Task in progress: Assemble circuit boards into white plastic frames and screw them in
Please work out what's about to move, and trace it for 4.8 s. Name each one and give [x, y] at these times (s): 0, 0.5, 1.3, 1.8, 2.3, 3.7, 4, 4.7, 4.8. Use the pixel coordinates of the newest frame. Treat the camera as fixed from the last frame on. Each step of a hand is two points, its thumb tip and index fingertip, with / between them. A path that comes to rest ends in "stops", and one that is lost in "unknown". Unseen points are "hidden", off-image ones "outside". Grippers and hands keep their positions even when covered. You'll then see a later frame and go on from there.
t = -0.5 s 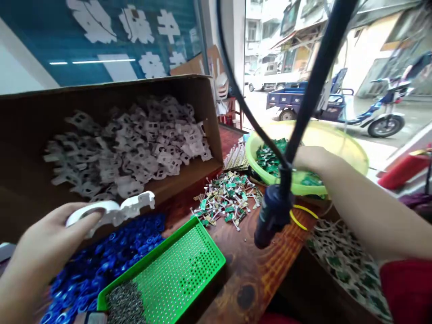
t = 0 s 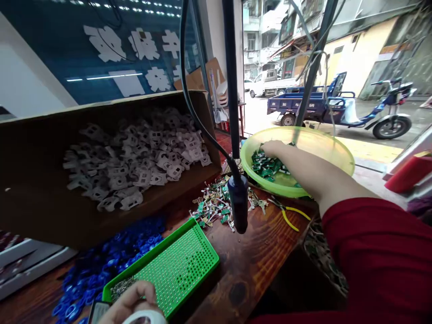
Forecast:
large green circuit board: hidden [283, 149] [237, 293] [237, 283] outside outside outside outside outside
right hand: [262, 155]/[263, 151] [286, 151]/[281, 145] [248, 307]/[242, 290] [253, 296]/[251, 291] outside outside outside outside outside

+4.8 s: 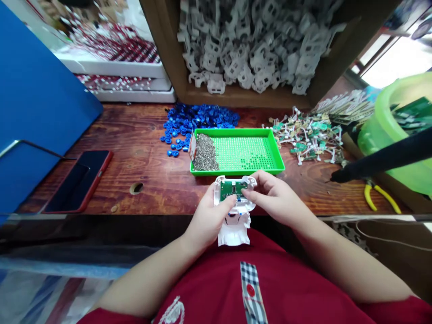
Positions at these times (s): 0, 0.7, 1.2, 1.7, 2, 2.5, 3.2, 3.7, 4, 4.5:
white plastic frame: [235, 208] [197, 196] [212, 178] [241, 143] [237, 149] [236, 144] [233, 144] stops
large green circuit board: [234, 190] [192, 170] [202, 155] [238, 122] [235, 130] [233, 125] [231, 126] stops
blue plastic button: hidden hidden [237, 124] [247, 136] [237, 154] [236, 149] [235, 150] [233, 149] stops
left hand: [238, 195]/[234, 181] [200, 191]/[205, 185] [218, 176]/[216, 162] [244, 151]/[249, 131] [230, 152]/[246, 136] [235, 157]/[239, 131] [241, 160]/[238, 135] [239, 160]/[237, 136] [241, 147]/[233, 132] [241, 149]/[234, 135]
right hand: [245, 193]/[248, 191] [226, 127]/[231, 128] [236, 130]/[236, 123] [250, 145]/[244, 135] [245, 160]/[234, 150] [243, 155]/[243, 149] [240, 154]/[239, 151] [240, 155]/[237, 151] [241, 157]/[237, 150] [243, 153]/[238, 149]

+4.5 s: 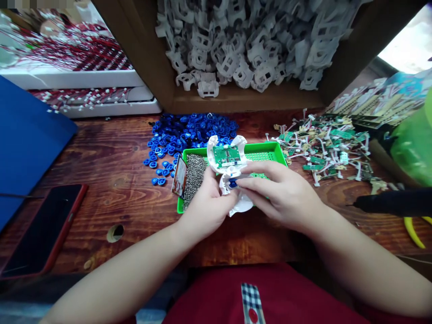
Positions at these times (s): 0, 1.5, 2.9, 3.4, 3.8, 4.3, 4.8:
white plastic frame: [229, 175] [241, 174] [242, 178] stops
large green circuit board: [227, 156] [240, 161] [226, 168] stops
blue plastic button: [232, 183] [238, 183] [244, 181] stops
small green circuit board with wire: hidden hidden [245, 173] [246, 177] [251, 179] [261, 154] [259, 153]
left hand: [244, 187]/[234, 163] [249, 184]/[255, 175] [237, 188]/[250, 172] [235, 187]/[244, 164] [238, 186]/[244, 179] [153, 130]/[156, 129] [171, 139]/[168, 137]
right hand: [248, 192]/[240, 185] [291, 157]/[285, 150] [266, 189]/[267, 174] [261, 185]/[256, 179] [264, 187]/[258, 179] [274, 164]/[274, 149] [272, 165]/[270, 150]

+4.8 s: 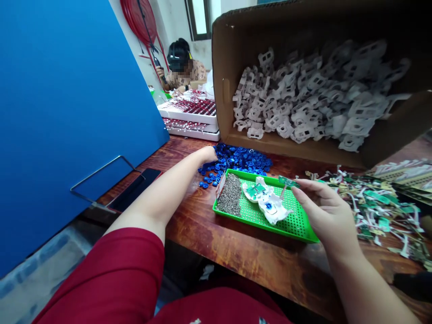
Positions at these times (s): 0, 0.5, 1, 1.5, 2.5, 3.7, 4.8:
small green circuit board with wire: [286, 182] [285, 181] [311, 173] [288, 180] [289, 183] [274, 192] [269, 189]
black plastic bracket: hidden hidden [284, 183] [275, 185] [269, 199] [269, 195] [268, 192]
left hand: [221, 158]/[219, 156] [220, 149]/[219, 143] [279, 189]/[284, 183] [273, 194]/[265, 176] [275, 203]/[275, 195] [278, 202]/[273, 211] [273, 200]/[263, 207]
right hand: [294, 193]/[296, 183] [293, 192]/[293, 183] [314, 186]/[321, 177] [291, 194]/[295, 184] [292, 197]/[297, 186] [281, 203]/[280, 196] [278, 202]/[272, 189]

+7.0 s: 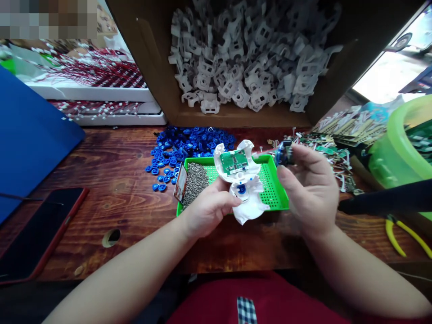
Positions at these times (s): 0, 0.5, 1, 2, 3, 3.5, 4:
white plastic frame: [240, 181] [244, 184] [241, 179] [237, 171] [243, 173] [222, 161] [221, 162]
large green circuit board: [234, 161] [240, 165] [239, 161] [234, 152] [244, 154] [220, 145] [216, 149]
small green circuit board with wire: [286, 151] [268, 169] [244, 188] [240, 183] [241, 184] [223, 172] [222, 172]
black plastic bracket: [282, 155] [265, 176] [246, 196] [241, 188] [241, 189] [225, 179] [225, 178]
black electric screwdriver: [387, 200] [387, 200] [387, 200] [387, 200] [387, 200] [399, 197] [406, 195]
left hand: [244, 202]/[248, 168] [247, 201]/[244, 161] [243, 208]/[246, 159] [245, 188]/[241, 165] [245, 189]/[247, 168] [232, 176]/[229, 159] [231, 177]/[231, 162]
right hand: [278, 175]/[291, 149] [266, 185]/[277, 163] [258, 205]/[250, 185] [262, 186]/[261, 171] [250, 191]/[242, 178] unknown

